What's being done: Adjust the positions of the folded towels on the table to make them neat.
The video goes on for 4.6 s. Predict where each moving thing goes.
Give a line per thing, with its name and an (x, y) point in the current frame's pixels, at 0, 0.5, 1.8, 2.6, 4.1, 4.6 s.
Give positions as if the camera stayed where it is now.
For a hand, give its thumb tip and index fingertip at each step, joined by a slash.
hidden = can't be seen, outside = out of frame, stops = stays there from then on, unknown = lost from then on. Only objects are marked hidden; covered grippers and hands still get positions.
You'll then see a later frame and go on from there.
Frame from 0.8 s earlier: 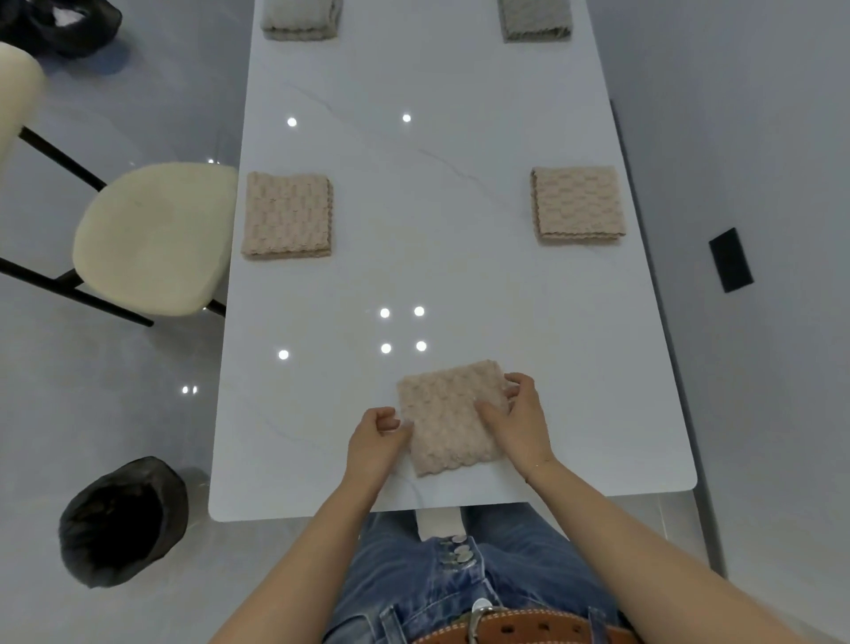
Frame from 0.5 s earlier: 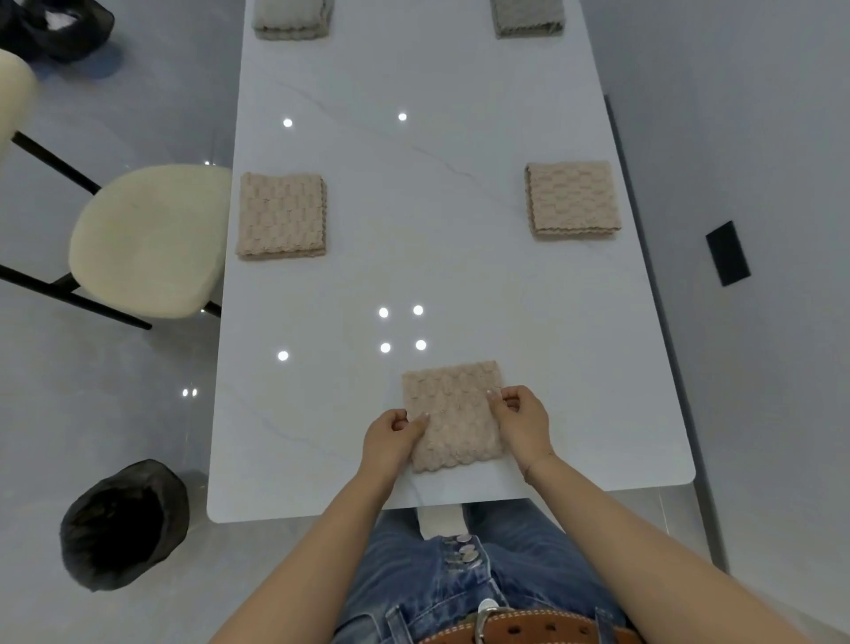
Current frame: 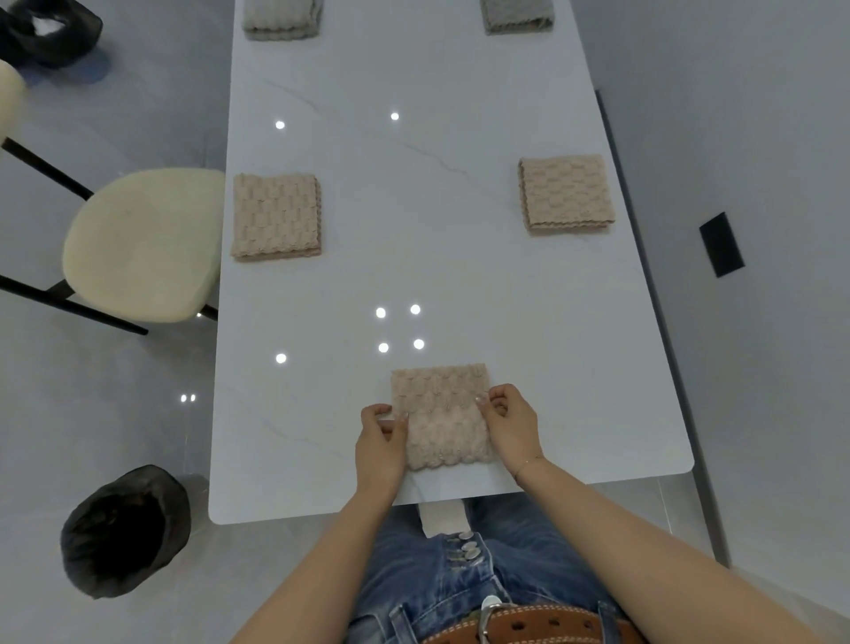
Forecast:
left hand: (402, 414)/(389, 408) (438, 410)/(431, 373) (367, 428)/(352, 384) (201, 308)/(213, 270) (241, 179)/(245, 179) (256, 173)/(226, 168)
right hand: (480, 396)/(483, 400) (467, 412)/(465, 373) (442, 441)/(464, 393) (230, 368)/(296, 338) (249, 233)/(270, 250) (268, 242)/(280, 253)

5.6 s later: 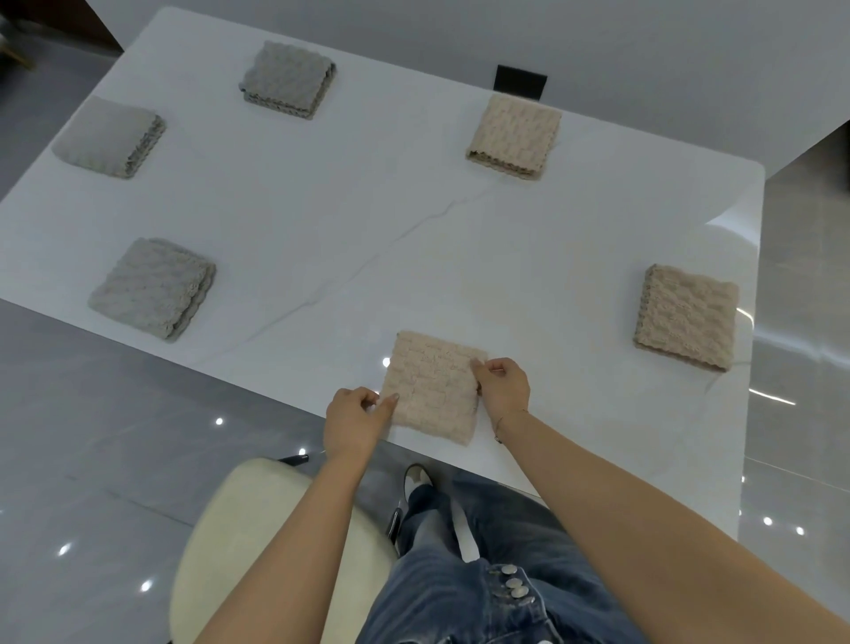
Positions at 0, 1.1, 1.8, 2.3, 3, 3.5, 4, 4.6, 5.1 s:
folded gray towel: (153, 288) (153, 288) (153, 288) (157, 287) (156, 291) (159, 291) (177, 298) (170, 288) (172, 296)
left hand: (396, 393)/(380, 411) (378, 357)/(357, 332) (244, 262)/(243, 231) (148, 267)/(152, 242) (117, 257)/(121, 210) (136, 249)/(140, 249) (157, 248)/(161, 243) (135, 259)/(155, 229) (134, 284)/(142, 246)
right hand: (474, 358)/(480, 368) (466, 348)/(486, 305) (294, 276)/(324, 248) (219, 276)/(244, 258) (165, 258)/(167, 261) (170, 252)/(171, 254) (204, 260)/(202, 264) (157, 264)/(195, 240) (139, 302)/(186, 264)

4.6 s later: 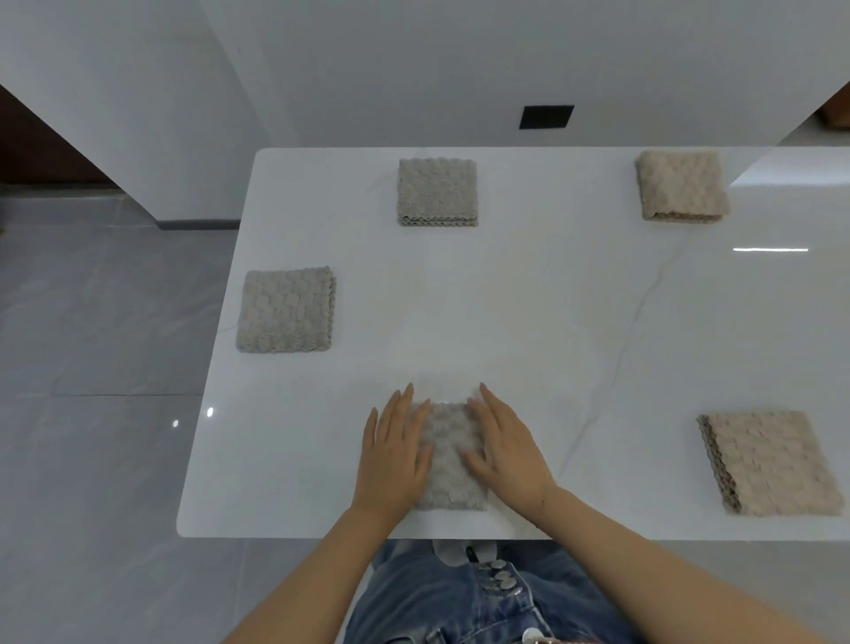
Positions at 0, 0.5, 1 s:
left hand: (425, 444)/(424, 402) (430, 471)/(416, 425) (443, 458)/(424, 414)
right hand: (460, 442)/(470, 399) (453, 491)/(464, 427) (476, 492)/(496, 421)

